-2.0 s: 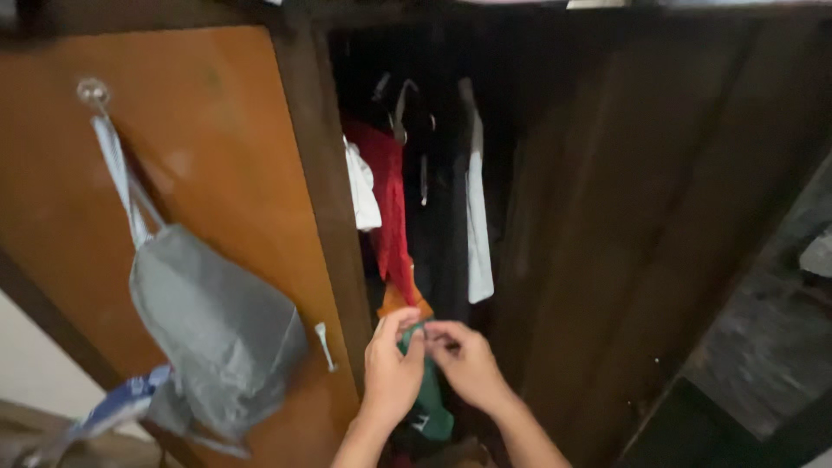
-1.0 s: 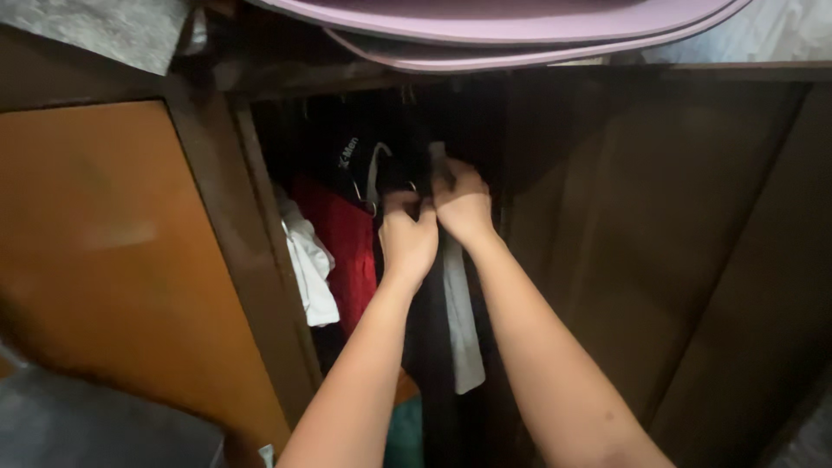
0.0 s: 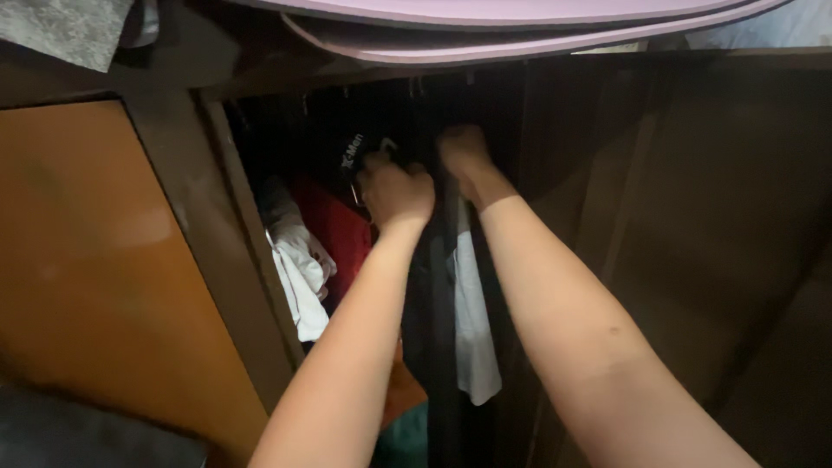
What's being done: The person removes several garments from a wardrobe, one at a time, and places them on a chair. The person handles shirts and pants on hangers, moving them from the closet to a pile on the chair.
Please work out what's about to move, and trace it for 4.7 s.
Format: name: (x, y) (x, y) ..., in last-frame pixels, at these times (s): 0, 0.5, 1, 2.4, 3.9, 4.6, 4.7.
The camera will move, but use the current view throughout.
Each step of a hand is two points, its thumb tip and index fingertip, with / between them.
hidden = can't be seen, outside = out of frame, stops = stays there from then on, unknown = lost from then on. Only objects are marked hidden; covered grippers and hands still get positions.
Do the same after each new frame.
light gray shorts on hanger: (468, 279) (471, 277) (477, 277) outside hidden hidden hidden
left hand: (412, 165)/(375, 155) (417, 158)/(396, 132) (444, 153)/(424, 134) (474, 375)/(467, 343) unknown
right hand: (442, 141)/(434, 141) (443, 126)/(438, 123) (452, 128)/(440, 113) outside/(479, 461) unknown

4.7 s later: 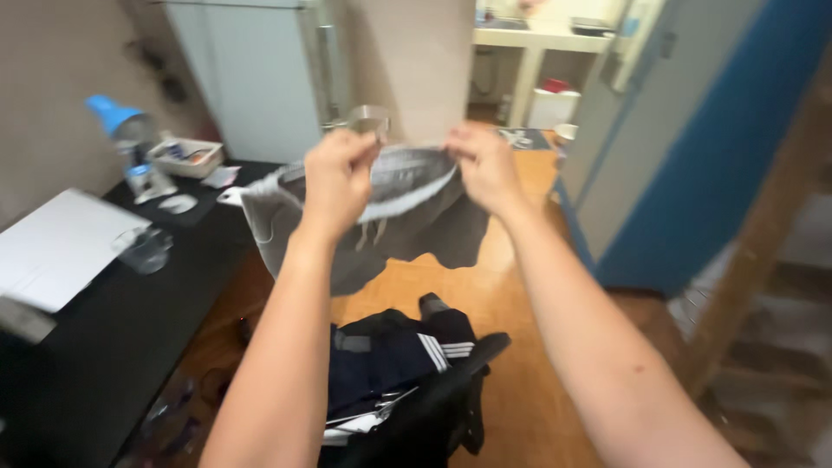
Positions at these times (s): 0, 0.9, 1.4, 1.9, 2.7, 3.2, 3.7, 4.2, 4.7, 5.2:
light gray shorts on hanger: (397, 214) (334, 329) (340, 335) (349, 332) (349, 332) (349, 332) hidden hidden hidden hidden
left hand: (373, 150)/(379, 140) (341, 364)/(343, 360) (330, 393)/(356, 382) (341, 349)/(357, 336) (501, 282)/(502, 269) outside unknown
right hand: (454, 151)/(447, 142) (393, 350)/(388, 351) (399, 362)/(392, 364) (388, 340)/(385, 337) (506, 281)/(507, 271) outside unknown

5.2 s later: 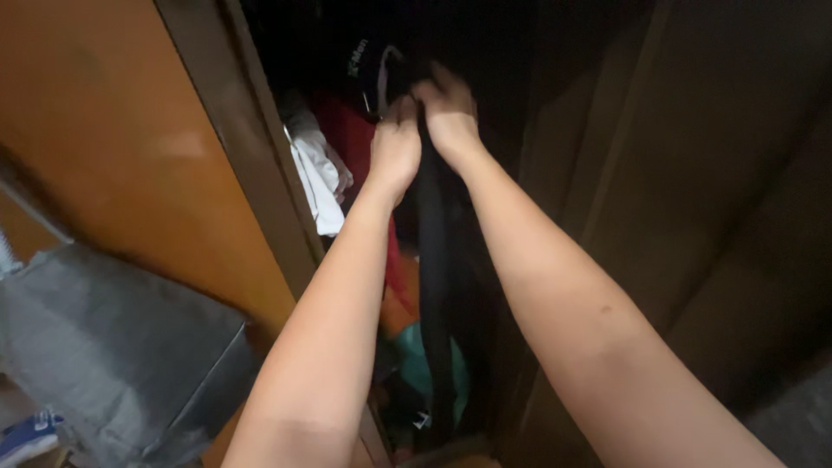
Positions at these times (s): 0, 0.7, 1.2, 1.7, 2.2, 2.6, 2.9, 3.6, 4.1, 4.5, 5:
black drawstring pants on hanger: (439, 254) (441, 234) (434, 239) (428, 251) (447, 292) (460, 366) (432, 388) (377, 364) (380, 352) (393, 339) (396, 340)
left hand: (406, 101)/(408, 93) (403, 73)/(379, 79) (413, 70)/(389, 76) (411, 72)/(394, 86) (425, 115)/(395, 106) (428, 142)/(432, 153) (401, 175)/(421, 199) (362, 147)/(384, 159) (359, 129)/(389, 144) (363, 125)/(395, 143) (365, 119)/(394, 133)
right hand: (421, 84)/(436, 63) (427, 67)/(439, 41) (434, 43)/(432, 30) (425, 80)/(420, 62) (446, 216)/(441, 167) (445, 311)/(436, 263) (420, 321)/(419, 302) (397, 56)/(420, 57) (409, 82)/(424, 65) (397, 62)/(406, 51) (400, 58)/(406, 50)

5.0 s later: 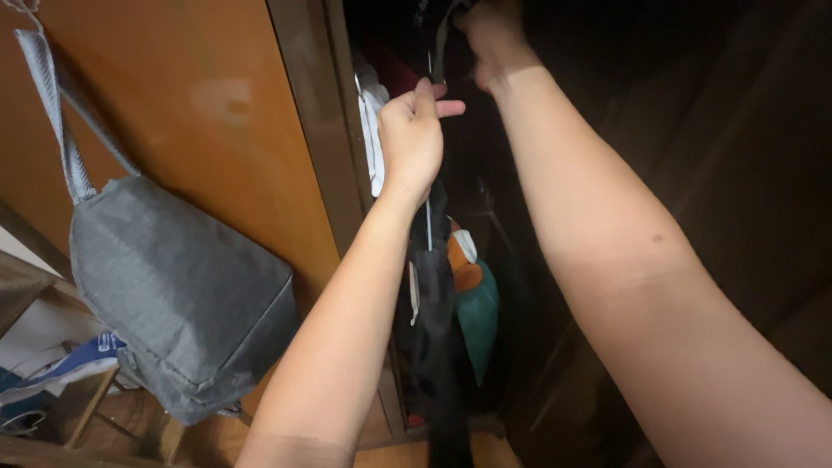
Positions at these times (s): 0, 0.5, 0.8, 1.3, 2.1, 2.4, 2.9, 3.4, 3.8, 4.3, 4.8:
black drawstring pants on hanger: (437, 319) (422, 318) (418, 323) (430, 348) (448, 367) (435, 369) (399, 366) (395, 372) (402, 374) (408, 365) (437, 389)
navy, gray and black underwear on hanger: (439, 29) (443, 24) (451, 37) (471, 169) (455, 228) (451, 235) (439, 241) (437, 239) (440, 238) (439, 239) (465, 252)
red underwear on hanger: (397, 68) (397, 68) (397, 68) (397, 68) (397, 68) (397, 68) (397, 68) (397, 68) (392, 52) (434, 87) (512, 238)
left hand: (424, 80)/(451, 98) (423, 82)/(451, 100) (420, 84)/(443, 100) (427, 97)/(420, 82) (442, 121)/(452, 130) (434, 125)/(446, 135) (414, 125)/(429, 140) (407, 122)/(421, 135) (401, 122)/(416, 134) (400, 125)/(414, 132) (443, 130)/(452, 135)
right hand: (461, 15)/(467, 7) outside (477, 20)/(481, 16) (477, 203)/(480, 182) (463, 284)/(460, 269) (478, 204)/(492, 227) (438, 7)/(435, 4) (409, 41)/(407, 30) (437, 32)/(428, 17) (508, 65)/(498, 59) (555, 226)/(540, 227)

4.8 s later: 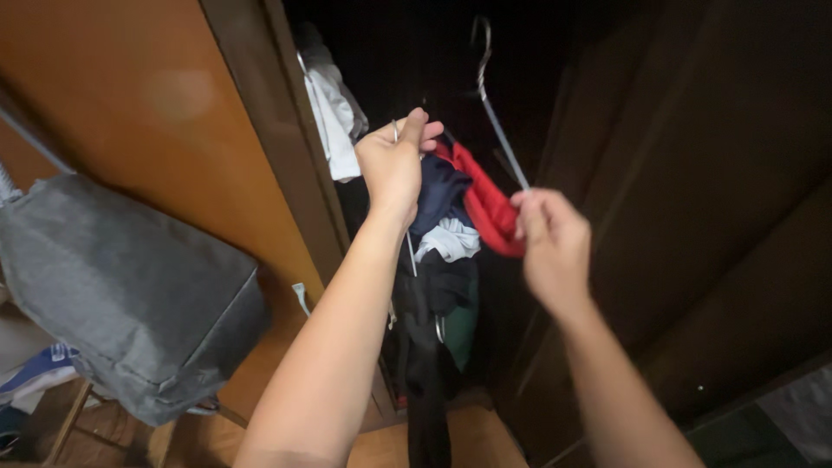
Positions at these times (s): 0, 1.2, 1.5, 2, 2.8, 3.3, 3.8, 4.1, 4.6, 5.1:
black drawstring pants on hanger: (422, 358) (426, 374) (408, 395) outside hidden hidden hidden hidden outside hidden
navy, gray and black underwear on hanger: (445, 224) (433, 230) (429, 245) (424, 314) outside outside hidden outside hidden hidden
red underwear on hanger: (486, 205) (465, 251) (450, 306) (461, 424) outside outside hidden hidden hidden hidden
left hand: (419, 111)/(428, 116) (428, 138)/(429, 134) (428, 153)/(426, 146) (429, 215)/(427, 206) outside unknown
right hand: (527, 199)/(513, 201) (453, 292)/(451, 282) (459, 278)/(458, 273) (440, 276)/(444, 250) outside outside outside outside unknown

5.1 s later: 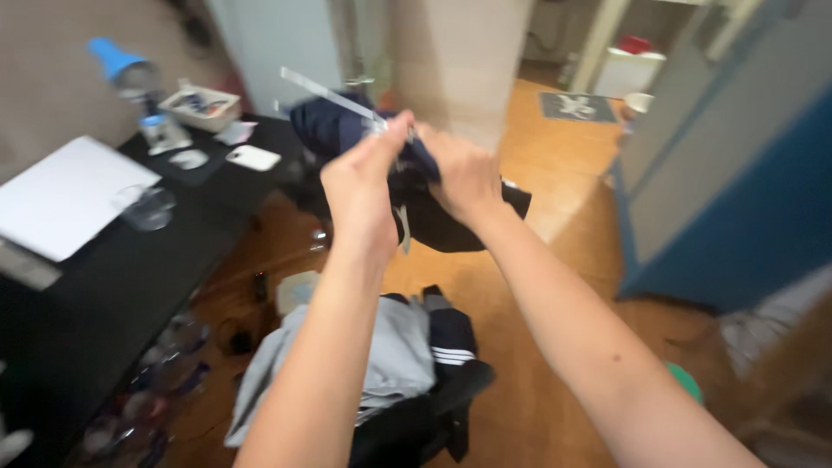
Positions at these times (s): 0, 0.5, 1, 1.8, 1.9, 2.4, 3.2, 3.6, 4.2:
black drawstring pants on hanger: (435, 224) (313, 268) (327, 253) (323, 268) (321, 267) (316, 274) stops
navy, gray and black underwear on hanger: (348, 130) (323, 267) (351, 286) (361, 310) (362, 311) (358, 310) (361, 310) (363, 313) (332, 314)
red underwear on hanger: hidden (395, 262) (402, 285) (403, 293) stops
left hand: (403, 129)/(407, 119) (362, 244)/(364, 246) (355, 302)/(355, 300) (339, 327)/(366, 313) (339, 333)/(367, 317) (344, 344)/(364, 312) (342, 336)/(361, 308) (346, 339)/(361, 305) (375, 291)/(380, 278)
right hand: (436, 170)/(419, 127) (394, 266)/(386, 251) (410, 317)/(406, 302) (409, 333)/(403, 321) (411, 337)/(405, 324) (421, 331)/(408, 317) (420, 320)/(408, 316) (417, 314)/(404, 307) (403, 298)/(397, 290)

